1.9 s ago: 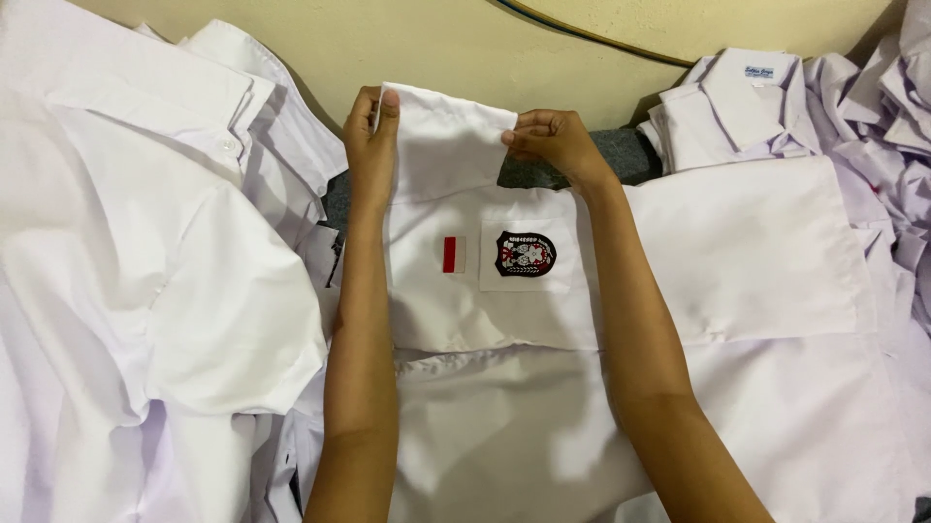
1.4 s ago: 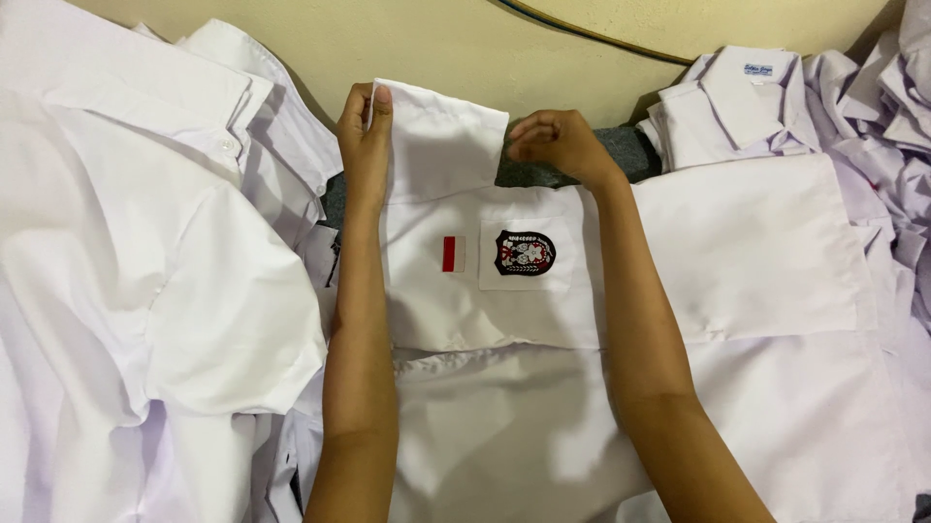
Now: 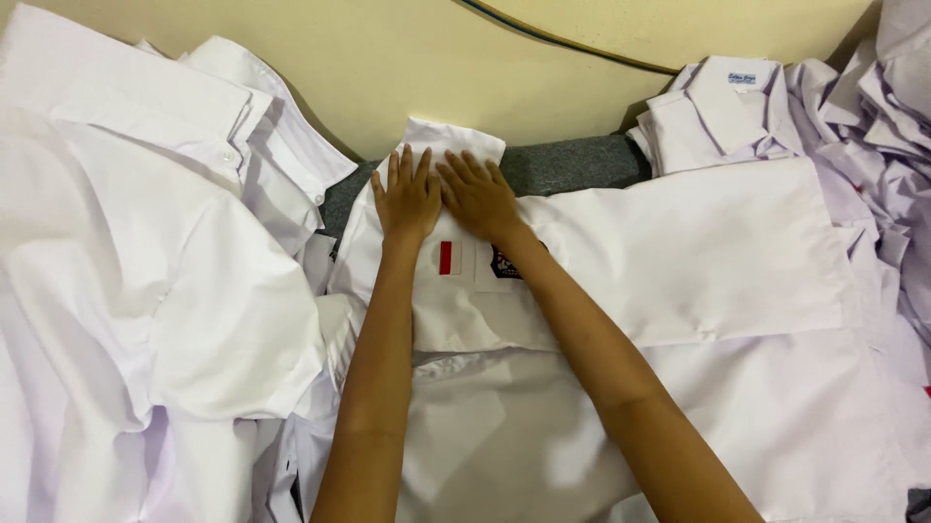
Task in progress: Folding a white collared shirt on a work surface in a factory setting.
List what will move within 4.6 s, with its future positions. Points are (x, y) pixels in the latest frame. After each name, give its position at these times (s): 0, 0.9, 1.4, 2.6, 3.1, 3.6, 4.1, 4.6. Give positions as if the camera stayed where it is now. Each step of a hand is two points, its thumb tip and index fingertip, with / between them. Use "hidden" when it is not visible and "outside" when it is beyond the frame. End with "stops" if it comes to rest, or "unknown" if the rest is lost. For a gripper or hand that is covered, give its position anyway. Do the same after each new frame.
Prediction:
white collared shirt with pocket badge and red flag patch: (570, 341) (586, 328) stops
right hand: (441, 189)/(439, 167) (578, 259)/(580, 220) (695, 221)/(702, 190) (547, 174)/(569, 191) (655, 125)/(692, 163) (785, 114)/(803, 142) (678, 265)/(672, 232) (758, 223)/(756, 196)

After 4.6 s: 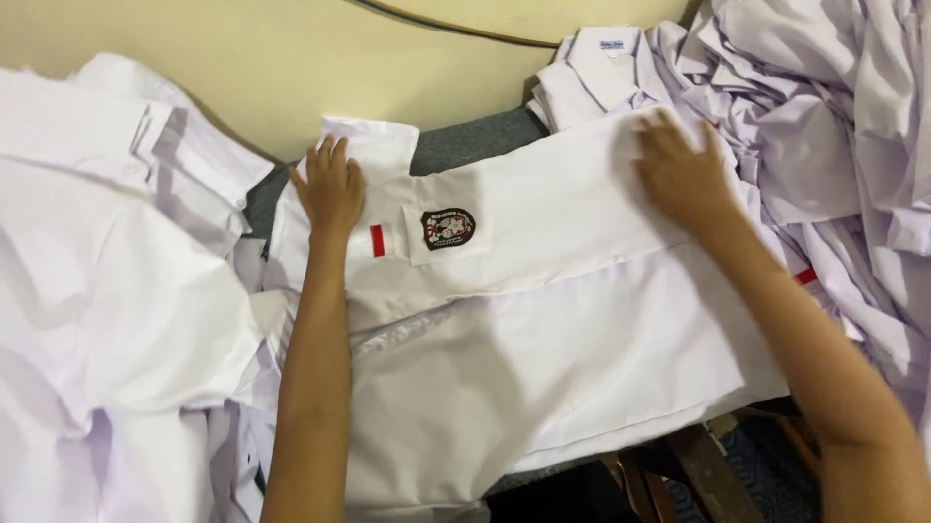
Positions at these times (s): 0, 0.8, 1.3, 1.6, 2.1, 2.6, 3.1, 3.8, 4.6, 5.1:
left hand: (354, 165)/(347, 143) (336, 257)/(298, 238) (344, 260)/(293, 242) (343, 259)/(296, 241) (341, 257)/(297, 238) (342, 258)/(294, 239) (340, 271)/(336, 256) (352, 397)/(336, 366) (298, 361)/(283, 325) (348, 386)/(354, 368)
right hand: (640, 170)/(635, 147) (423, 239)/(418, 211) (449, 215)/(441, 197) (458, 207)/(444, 190) (469, 185)/(475, 158) (522, 232)/(516, 199) (568, 237)/(562, 211) (392, 372)/(381, 356) (386, 395)/(372, 356) (393, 387)/(372, 348)

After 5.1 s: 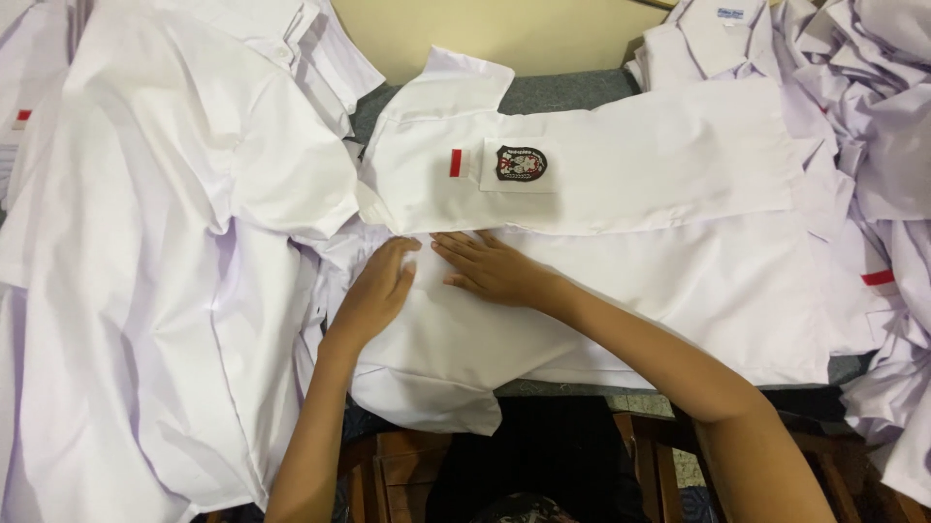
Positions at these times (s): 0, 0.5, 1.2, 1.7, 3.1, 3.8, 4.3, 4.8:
left hand: (412, 264)/(419, 253) (415, 269)/(418, 237) (405, 320)/(411, 283) (346, 337)/(317, 326) (443, 330)/(442, 296) (548, 308)/(562, 281) (582, 281)/(601, 257) (582, 282)/(601, 255)
right hand: (447, 281)/(436, 248) (569, 293)/(558, 256) (804, 347)/(828, 346) (826, 356)/(836, 365) (668, 381)/(661, 365) (689, 383)/(692, 377) (845, 319)/(837, 320) (804, 221)/(814, 227)

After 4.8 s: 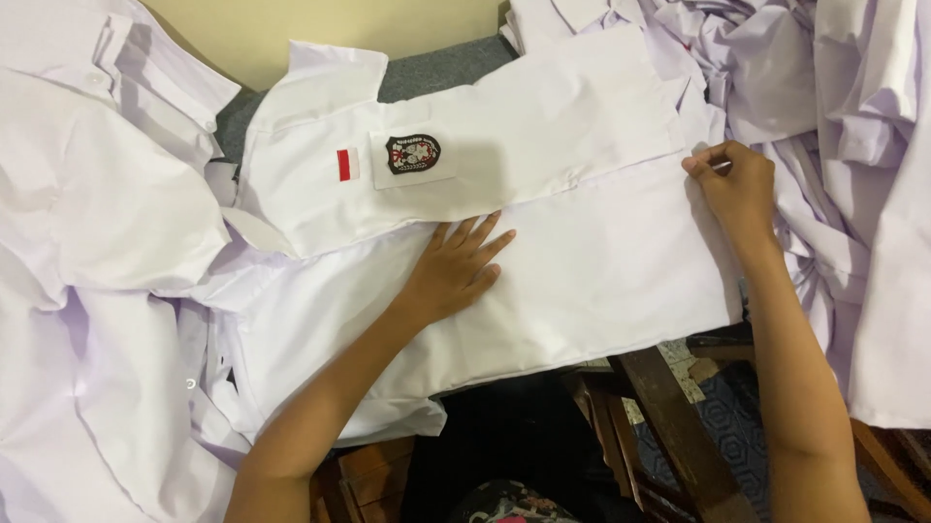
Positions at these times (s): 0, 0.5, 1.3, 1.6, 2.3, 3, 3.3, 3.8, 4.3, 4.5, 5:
left hand: (496, 266)/(511, 233) (475, 289)/(484, 256) (311, 340)/(281, 299) stops
right hand: (687, 161)/(697, 166) (582, 240)/(576, 229) (306, 341)/(304, 292) (408, 305)/(397, 265) (589, 238)/(584, 193) (386, 364)/(372, 339) (327, 395)/(319, 345) (467, 355)/(455, 321) (623, 299)/(626, 262) (645, 287)/(659, 252) (709, 278)/(732, 249)

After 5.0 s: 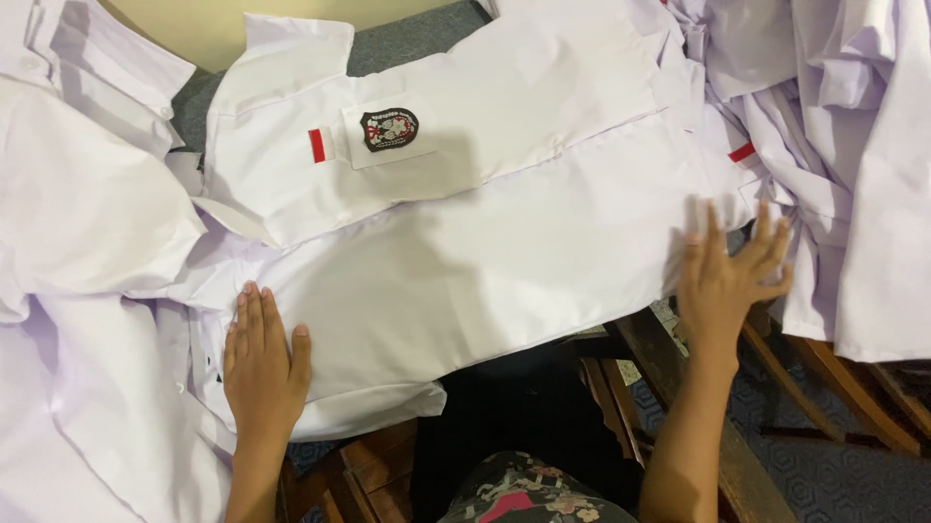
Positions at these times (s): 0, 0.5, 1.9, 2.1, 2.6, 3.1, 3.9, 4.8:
left hand: (297, 330)/(263, 291) (298, 330)/(264, 291) (298, 329)/(261, 290) (301, 328)/(265, 289) (324, 326)/(304, 287) (250, 263)/(258, 228) (205, 305)/(205, 314) (311, 434)/(306, 407)
right hand: (699, 234)/(720, 203) (693, 232)/(716, 205) (715, 269)/(723, 267) (722, 271)/(743, 264) (550, 262)/(563, 227) (349, 256)/(337, 241) (284, 239)/(285, 234) (257, 292)/(235, 278)

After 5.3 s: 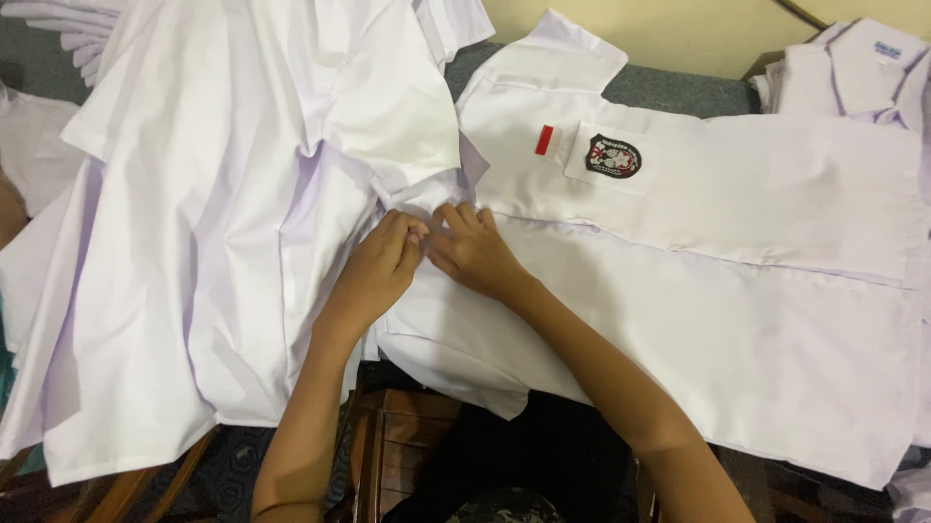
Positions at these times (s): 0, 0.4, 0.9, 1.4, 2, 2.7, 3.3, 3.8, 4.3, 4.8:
left hand: (417, 238)/(426, 240) (446, 197)/(458, 187) (452, 198)/(443, 144) (455, 194)/(427, 151) (504, 166)/(453, 162) (461, 184)/(449, 169) (464, 190)/(441, 166) (458, 193)/(436, 159) (462, 185)/(438, 161) (465, 188)/(448, 154)
right hand: (428, 244)/(434, 236) (471, 194)/(489, 184) (483, 194)/(483, 189) (483, 192)/(479, 184) (461, 198)/(476, 181) (470, 188)/(476, 180) (479, 196)/(479, 195) (479, 187)/(483, 200) (481, 189)/(478, 194) (477, 198)/(478, 201)

